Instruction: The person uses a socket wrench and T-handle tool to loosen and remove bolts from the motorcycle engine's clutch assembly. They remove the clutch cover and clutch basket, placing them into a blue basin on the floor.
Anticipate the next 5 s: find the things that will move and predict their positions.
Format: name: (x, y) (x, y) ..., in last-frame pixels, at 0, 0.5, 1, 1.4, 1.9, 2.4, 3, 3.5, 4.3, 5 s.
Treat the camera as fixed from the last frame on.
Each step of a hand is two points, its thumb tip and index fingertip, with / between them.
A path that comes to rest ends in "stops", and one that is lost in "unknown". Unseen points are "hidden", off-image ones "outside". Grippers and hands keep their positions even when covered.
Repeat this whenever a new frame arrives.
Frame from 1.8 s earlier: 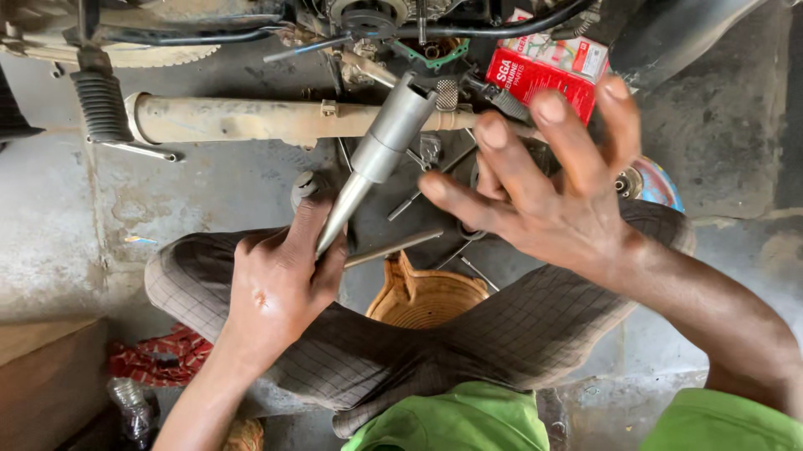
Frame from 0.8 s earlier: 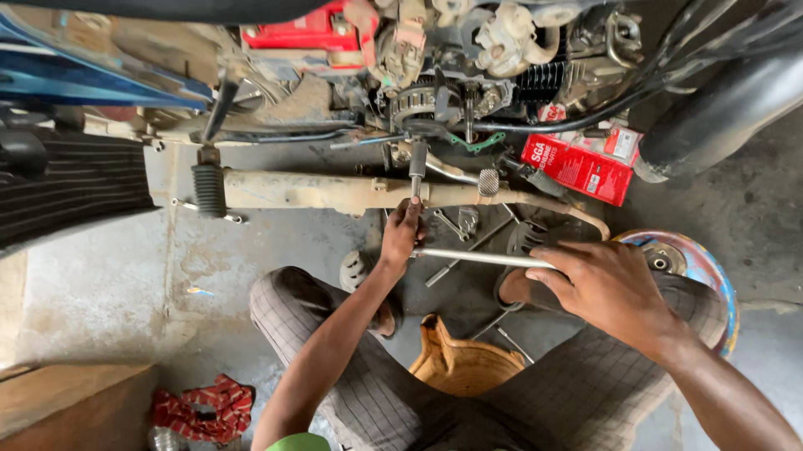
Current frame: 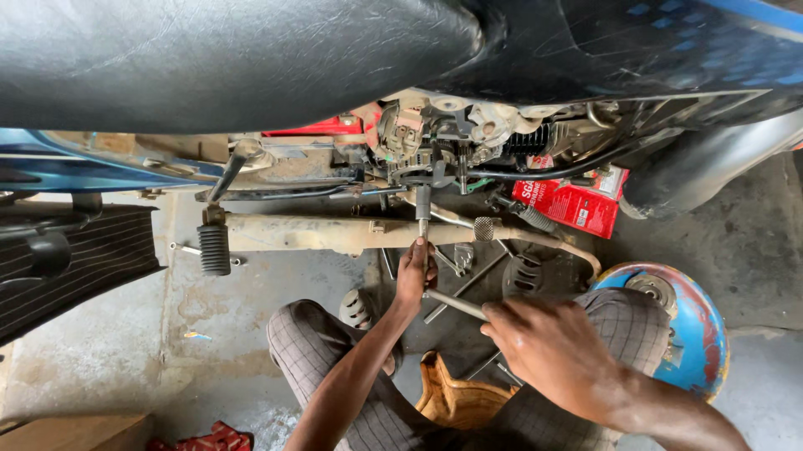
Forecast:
long-handled steel socket wrench: (439, 286) (425, 252) (396, 262) (391, 261) (389, 260) (380, 256) (381, 257) (385, 263) stops
left hand: (418, 238)/(434, 255) (414, 219)/(433, 233) (413, 218)/(431, 230) (410, 216)/(428, 229) (407, 213)/(419, 232) (403, 213)/(417, 231) (401, 208)/(416, 225) (406, 205)/(421, 224) (408, 197)/(421, 221) (410, 198)/(425, 219)
right hand: (489, 335)/(492, 315) (418, 317)/(400, 292) (285, 288)/(276, 275) (281, 284)/(261, 266) (279, 287)/(244, 267) (297, 283)/(288, 254) (409, 165)/(407, 170) (411, 168)/(405, 172) (410, 166)/(404, 171) (416, 163)/(408, 166)

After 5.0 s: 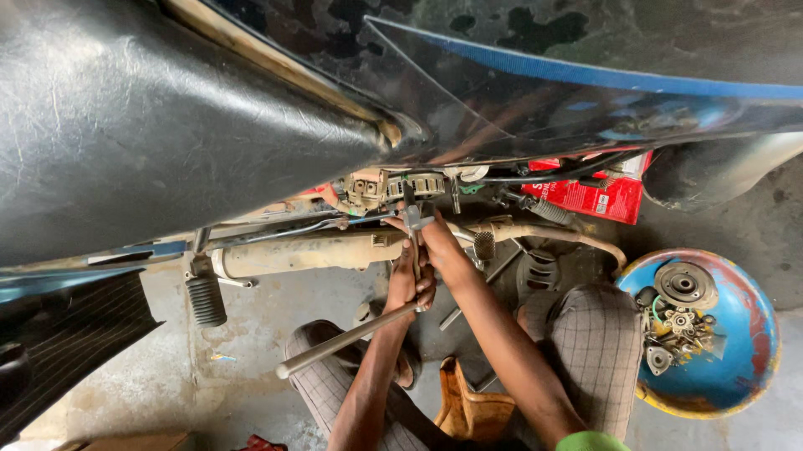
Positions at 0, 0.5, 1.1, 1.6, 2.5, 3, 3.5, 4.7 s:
long-handled steel socket wrench: (386, 313) (441, 301) (440, 303) (415, 295) (413, 271) (411, 271) (415, 266) (409, 276)
left hand: (403, 241)/(423, 263) (408, 247)/(422, 261) (416, 251)/(419, 263) (412, 264)/(408, 262) (396, 221)/(397, 223) (399, 243)/(419, 259) (402, 233)/(418, 249) (389, 202)/(404, 197)
right hand: (406, 199)/(399, 201) (492, 231)/(483, 225) (471, 327)/(490, 297) (384, 310)/(415, 272) (392, 306)/(399, 279) (415, 298)/(417, 266) (437, 252)/(441, 277) (390, 286)/(392, 301)

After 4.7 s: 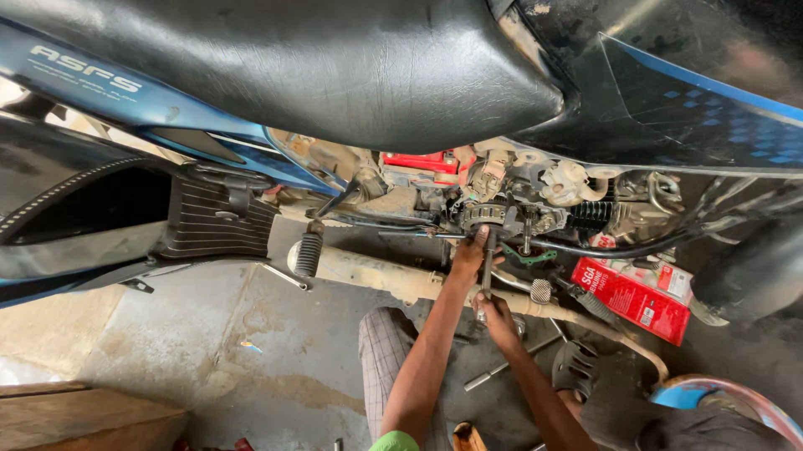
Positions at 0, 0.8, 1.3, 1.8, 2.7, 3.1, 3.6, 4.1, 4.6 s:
long-handled steel socket wrench: (486, 286) (499, 316) (485, 290) (489, 283) (479, 289) (480, 280) (482, 284) (490, 303) (479, 284)
left hand: (487, 219)/(493, 225) (479, 226)/(492, 248) (478, 227)/(491, 246) (477, 227)/(501, 245) (468, 245)/(480, 258) (483, 284)/(497, 291) (488, 280)/(496, 282) (498, 272)/(501, 290) (499, 266)/(502, 283)
right hand: (473, 281)/(467, 299) (480, 333)/(503, 326) (499, 288)/(484, 271) (477, 284)/(504, 259) (463, 278)/(495, 250) (461, 283)/(501, 256) (484, 290)/(463, 264) (513, 294)/(510, 280) (482, 280)/(484, 261)

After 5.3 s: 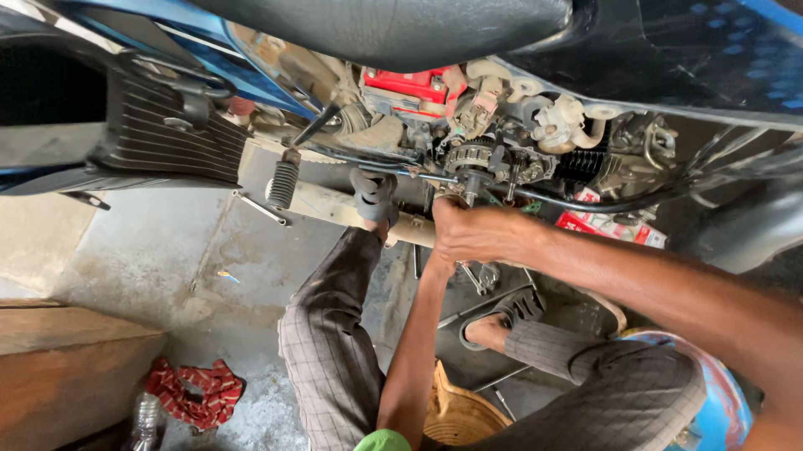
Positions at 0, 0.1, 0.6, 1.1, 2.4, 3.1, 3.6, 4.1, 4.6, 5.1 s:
long-handled steel socket wrench: (460, 225) (461, 226) (464, 228) (470, 231) (461, 228) (463, 241) (470, 249) (484, 256) (491, 244) (489, 245)
left hand: (461, 215)/(473, 225) (463, 215)/(474, 224) (466, 223)/(475, 224) (468, 229)/(477, 239) (462, 217)/(477, 227) (468, 208)/(468, 241) (468, 209)/(465, 246) (470, 218)/(467, 253) (486, 208)/(490, 239) (473, 208)/(484, 238)
right hand: (472, 232)/(483, 234) (477, 241)/(480, 242) (476, 244)/(486, 243) (477, 228)/(501, 241) (480, 230)/(488, 209) (486, 241)/(500, 221) (526, 255)/(545, 247) (552, 266)/(574, 269) (545, 254)/(570, 260) (534, 254)/(560, 261)

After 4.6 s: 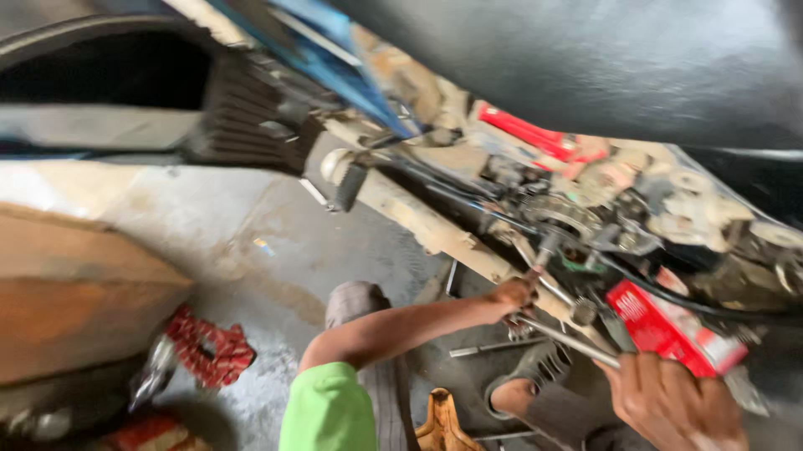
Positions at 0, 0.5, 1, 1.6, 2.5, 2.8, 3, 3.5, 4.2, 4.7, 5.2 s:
long-handled steel socket wrench: (546, 319) (545, 324) (537, 330) (531, 339) (544, 333) (542, 323) (551, 331) (551, 351) (558, 349) (564, 355) (562, 363)
left hand: (547, 270)/(542, 303) (534, 268)/(536, 303) (529, 275)/(520, 311) (524, 282)/(517, 318) (534, 274)/(528, 311) (543, 246)/(536, 283) (569, 290)/(546, 312) (575, 273)/(555, 300) (571, 274)/(561, 285) (564, 293)/(565, 293) (552, 299)/(551, 305)
right hand: (616, 366)/(648, 387) (605, 367)/(637, 390) (599, 380)/(634, 411) (599, 402)/(632, 428) (601, 378)/(647, 420) (601, 368)/(636, 398) (611, 398)/(640, 403) (640, 429)/(650, 442) (666, 442)/(679, 440) (664, 435)/(676, 442) (666, 445)/(671, 444)

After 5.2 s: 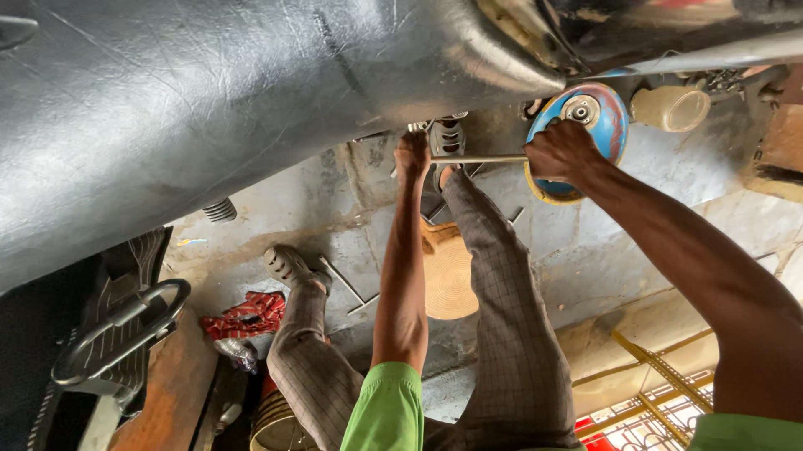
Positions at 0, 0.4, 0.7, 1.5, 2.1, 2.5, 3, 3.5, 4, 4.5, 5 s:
long-handled steel socket wrench: (462, 159) (462, 159) (462, 158) (461, 159) (462, 158) (461, 158) (463, 159) (464, 159) (472, 161) (459, 152) (445, 126)
left hand: (429, 116)/(431, 119) (428, 118)/(428, 121) (429, 115)/(430, 115) (427, 119)/(427, 109) (428, 117)/(433, 132) (432, 120)/(432, 122) (431, 115)/(431, 127) (430, 114)/(436, 129) (431, 132)/(431, 124) (427, 133)/(426, 120) (405, 127)/(411, 101)
right hand: (539, 164)/(541, 158) (540, 161)/(545, 159) (540, 159)/(547, 158) (535, 161)/(542, 157) (542, 161)/(549, 159) (538, 160)/(546, 157) (546, 172)/(551, 163) (553, 170)/(561, 165) (553, 164)/(562, 161) (479, 168)/(496, 149) (431, 169)/(435, 150)

